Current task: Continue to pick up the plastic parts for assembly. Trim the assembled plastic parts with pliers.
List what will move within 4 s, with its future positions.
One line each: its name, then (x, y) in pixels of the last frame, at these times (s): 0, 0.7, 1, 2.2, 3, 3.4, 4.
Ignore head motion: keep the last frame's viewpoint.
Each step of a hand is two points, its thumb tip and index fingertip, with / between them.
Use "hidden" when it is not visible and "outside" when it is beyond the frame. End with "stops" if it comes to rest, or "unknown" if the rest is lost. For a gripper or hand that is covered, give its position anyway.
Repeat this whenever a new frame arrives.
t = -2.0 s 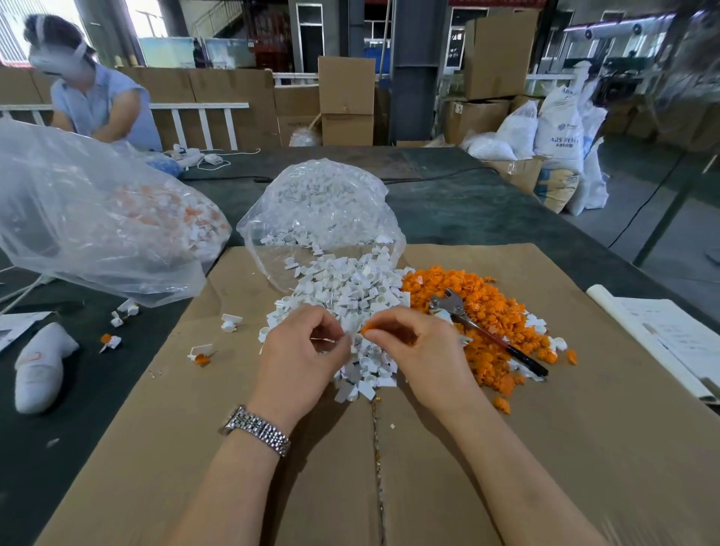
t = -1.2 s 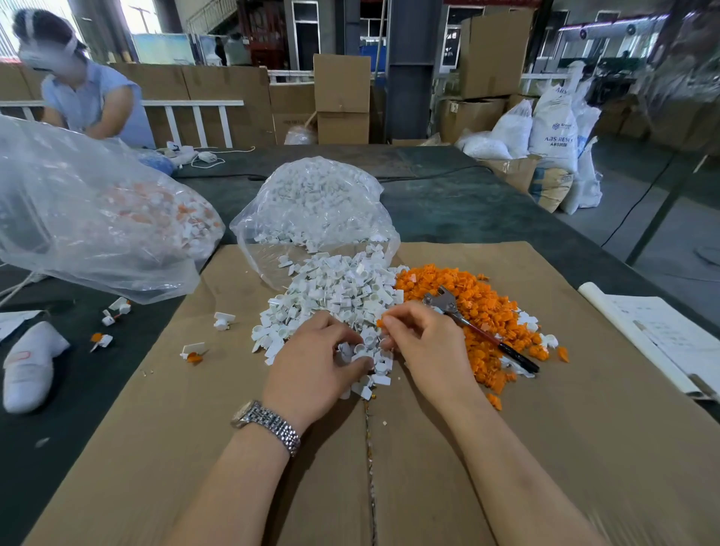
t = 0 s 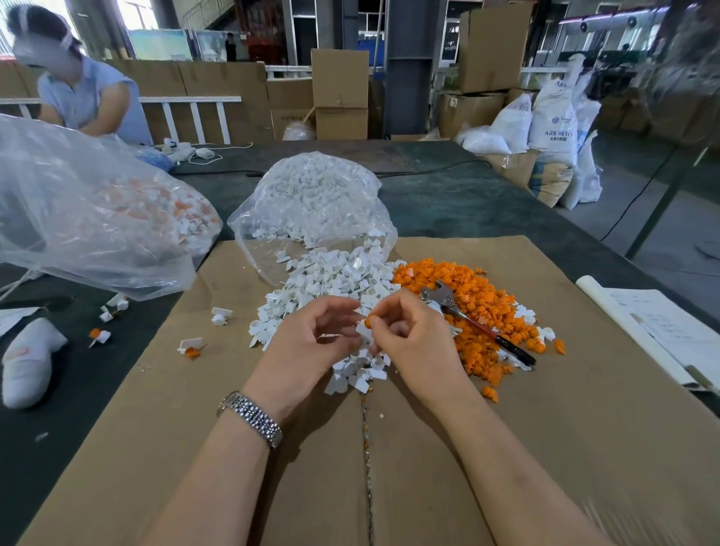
pliers with red and black handles: (467, 320) (467, 320) (467, 320) (467, 320) (460, 324) (447, 296) (347, 349)
small orange plastic part: (368, 322) (364, 312) (369, 317) (362, 323) (335, 306) (327, 303) (316, 293)
small white plastic part: (362, 329) (353, 311) (362, 322) (357, 325) (329, 310) (322, 307) (311, 296)
left hand: (359, 344)/(360, 305) (352, 322)/(360, 309) (366, 324)/(361, 310) (359, 326)/(350, 327) (335, 311)/(332, 308) (329, 305)/(329, 307) (316, 295)/(316, 300)
right hand: (372, 320)/(374, 320) (367, 322)/(364, 301) (367, 314)/(375, 311) (357, 333)/(363, 318) (429, 333)/(473, 317) (433, 294)/(441, 310) (326, 332)/(345, 355)

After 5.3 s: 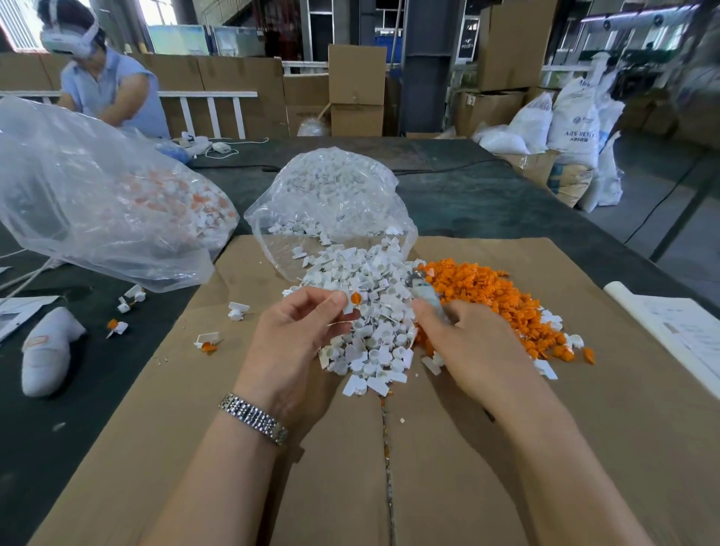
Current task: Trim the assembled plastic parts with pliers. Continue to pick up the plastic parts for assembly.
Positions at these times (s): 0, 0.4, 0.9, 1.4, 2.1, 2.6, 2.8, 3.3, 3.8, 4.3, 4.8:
pliers with red and black handles: (436, 317) (463, 326) (512, 340) stops
small orange plastic part: (356, 298) (338, 308) (210, 361) stops
small white plastic part: (349, 304) (334, 314) (208, 370) stops
small orange plastic part: hidden hidden hidden hidden hidden hidden (385, 315) (389, 312) (382, 331) (386, 311) (382, 323)
small white plastic part: hidden hidden hidden hidden (362, 326) (364, 315) (375, 314) (381, 309) (376, 318) (379, 308) (375, 320)
left hand: (346, 298)/(350, 301) (335, 302)/(329, 310) (298, 313)/(304, 308) (352, 356)/(354, 346) (364, 330)/(366, 315) (367, 324)/(363, 318) (367, 313)/(371, 310) (375, 308)/(382, 312) (373, 321)/(376, 328) (372, 317)/(372, 314) (379, 329)/(379, 332)
right hand: (416, 296)/(439, 342) (435, 320)/(477, 309) (430, 334)/(431, 331) (410, 329)/(417, 329) (421, 319)/(420, 309) (401, 313)/(399, 303) (391, 317)/(395, 313) (398, 315)/(393, 308) (393, 324)/(386, 323) (386, 320)/(387, 297) (384, 332)/(381, 309)

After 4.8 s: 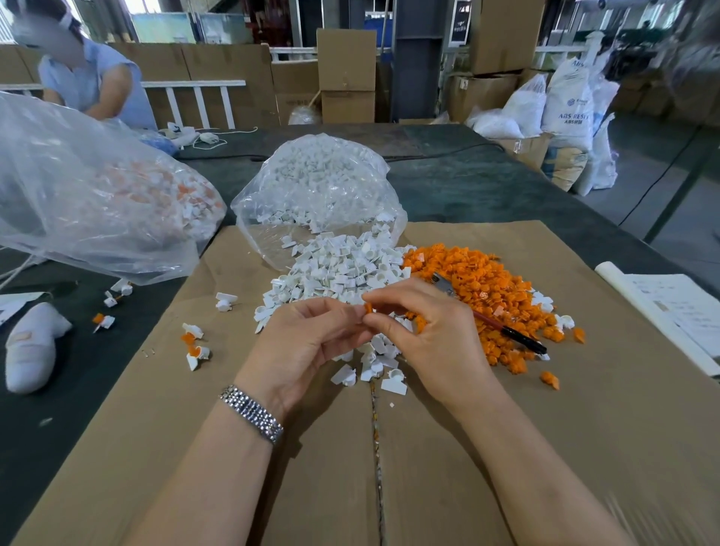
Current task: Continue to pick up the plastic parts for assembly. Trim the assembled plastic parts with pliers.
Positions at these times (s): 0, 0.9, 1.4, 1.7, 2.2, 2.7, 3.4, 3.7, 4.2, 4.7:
pliers with red and black handles: (480, 316) (480, 316) (480, 316) (459, 314) (425, 308) (386, 350) (369, 352) (375, 356) (444, 308) (454, 314)
small orange plastic part: (368, 307) (367, 314) (360, 309) (355, 297) (343, 286) (342, 290) (344, 298) (343, 296) (347, 298) (348, 312)
small white plastic part: (361, 305) (358, 309) (353, 311) (347, 298) (336, 288) (335, 292) (338, 300) (337, 303) (339, 302) (340, 314)
left hand: (365, 314)/(365, 317) (362, 318)/(355, 324) (356, 313)/(350, 316) (355, 303)/(351, 306) (341, 294)/(337, 297) (342, 294)/(332, 306) (339, 303)/(328, 316) (335, 291)/(335, 305) (337, 287)/(335, 303) (343, 301)/(344, 317)
right hand: (370, 316)/(367, 294) (369, 322)/(364, 303) (384, 297)/(395, 278) (431, 331)/(469, 312) (408, 311)/(411, 328) (365, 334)/(378, 360) (344, 328)/(365, 365) (355, 326)/(363, 358) (423, 304)/(450, 300) (372, 309)/(365, 292)

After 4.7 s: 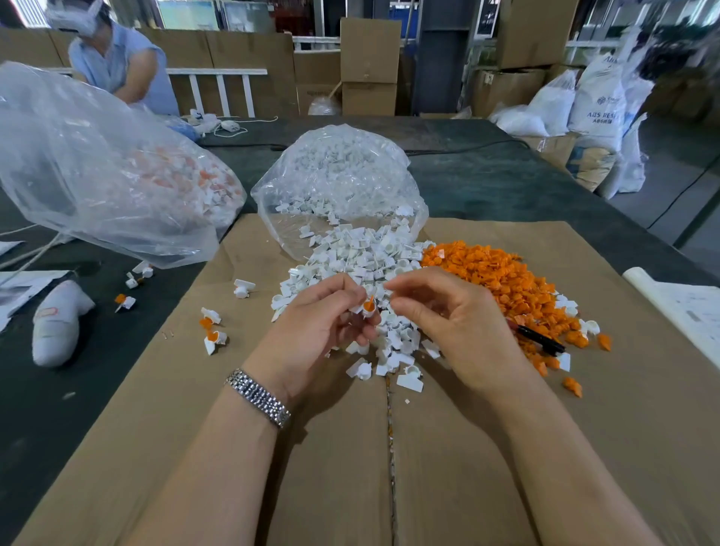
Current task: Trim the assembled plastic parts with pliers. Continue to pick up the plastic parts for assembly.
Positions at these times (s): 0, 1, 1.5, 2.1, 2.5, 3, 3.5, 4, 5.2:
small orange plastic part: (369, 305) (378, 306) (382, 307) (307, 326) (262, 337) stops
small white plastic part: (361, 307) (370, 309) (374, 310) (300, 327) (255, 336) stops
small white plastic part: hidden hidden hidden hidden hidden hidden (384, 301) (369, 289) (378, 285)
left hand: (363, 294)/(364, 310) (368, 327)/(371, 338) (364, 300)/(372, 321) (296, 287)/(300, 288) (377, 327)/(376, 318) (377, 305)/(384, 303) (380, 305)/(389, 304) (377, 308)/(365, 291) (373, 297)/(385, 276)
right hand: (393, 304)/(386, 286) (380, 330)/(377, 338) (445, 315)/(443, 318) (423, 316)/(430, 307) (421, 323)/(417, 320) (427, 300)/(422, 304) (423, 298)/(407, 283) (492, 323)/(484, 319) (411, 274)/(407, 258)

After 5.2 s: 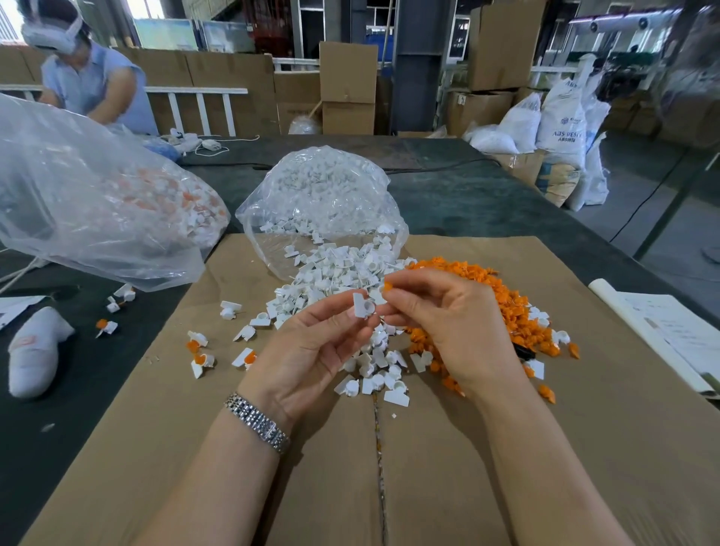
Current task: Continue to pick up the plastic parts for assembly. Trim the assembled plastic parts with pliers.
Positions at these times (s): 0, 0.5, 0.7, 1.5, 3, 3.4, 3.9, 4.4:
pliers with red and black handles: (518, 349) (518, 349) (518, 349) (518, 349) (454, 329) (460, 317) (390, 356) (393, 362)
small orange plastic part: (387, 288) (375, 310) (373, 309) (364, 305) (360, 314) (353, 304) (344, 302) (342, 305)
small white plastic part: (362, 305) (367, 312) (359, 310) (353, 306) (353, 316) (347, 307) (338, 304) (336, 307)
left hand: (358, 316)/(369, 295) (365, 317)/(371, 299) (359, 317)/(369, 300) (352, 315)/(364, 301) (363, 318)/(357, 319) (355, 307)/(351, 308) (345, 306)/(331, 319) (339, 310)/(342, 313)
right hand: (393, 294)/(389, 279) (379, 297)/(371, 294) (368, 299)/(366, 295) (366, 316)/(369, 289) (433, 330)/(464, 314) (442, 321)/(461, 329) (370, 350)/(380, 373) (370, 357)/(384, 377)

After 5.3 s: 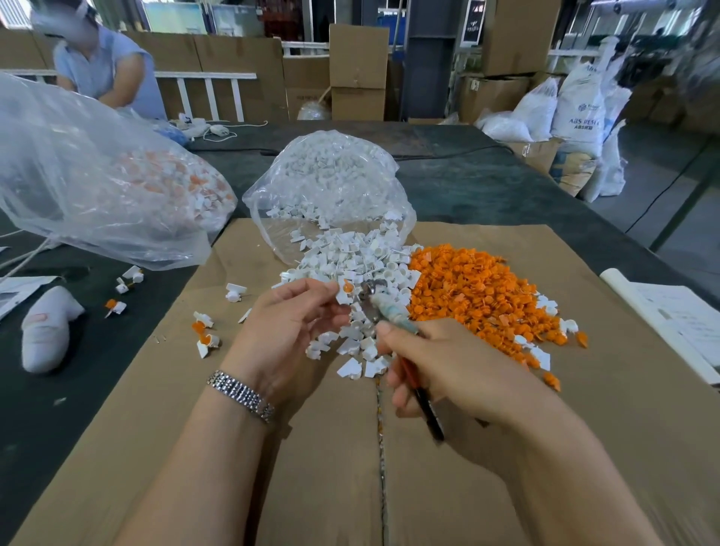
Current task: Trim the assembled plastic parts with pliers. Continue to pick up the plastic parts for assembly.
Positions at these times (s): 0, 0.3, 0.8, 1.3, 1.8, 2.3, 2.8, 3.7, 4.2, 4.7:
pliers with red and black handles: (405, 349) (475, 308) (488, 312) (505, 313) stops
small white plastic part: hidden hidden hidden hidden (388, 311) (369, 305) stops
small orange plastic part: hidden hidden hidden hidden hidden hidden hidden (412, 308) (384, 292) hidden
left hand: (339, 288)/(340, 295) (345, 290)/(342, 297) (219, 292)/(197, 285) (346, 306)/(348, 308) (388, 317)/(385, 307) (375, 311)/(368, 301) (364, 308)/(362, 292) (358, 304)/(373, 290) (366, 311)/(377, 293) (367, 312)/(374, 295)
right hand: (377, 325)/(386, 361) (451, 304)/(477, 295) (459, 310)/(487, 288) (425, 333)/(428, 332) (381, 317)/(384, 302) (418, 304)/(412, 287) (423, 308)/(421, 308) (412, 312)/(415, 304) (390, 285)/(396, 274) (378, 297)/(369, 289)

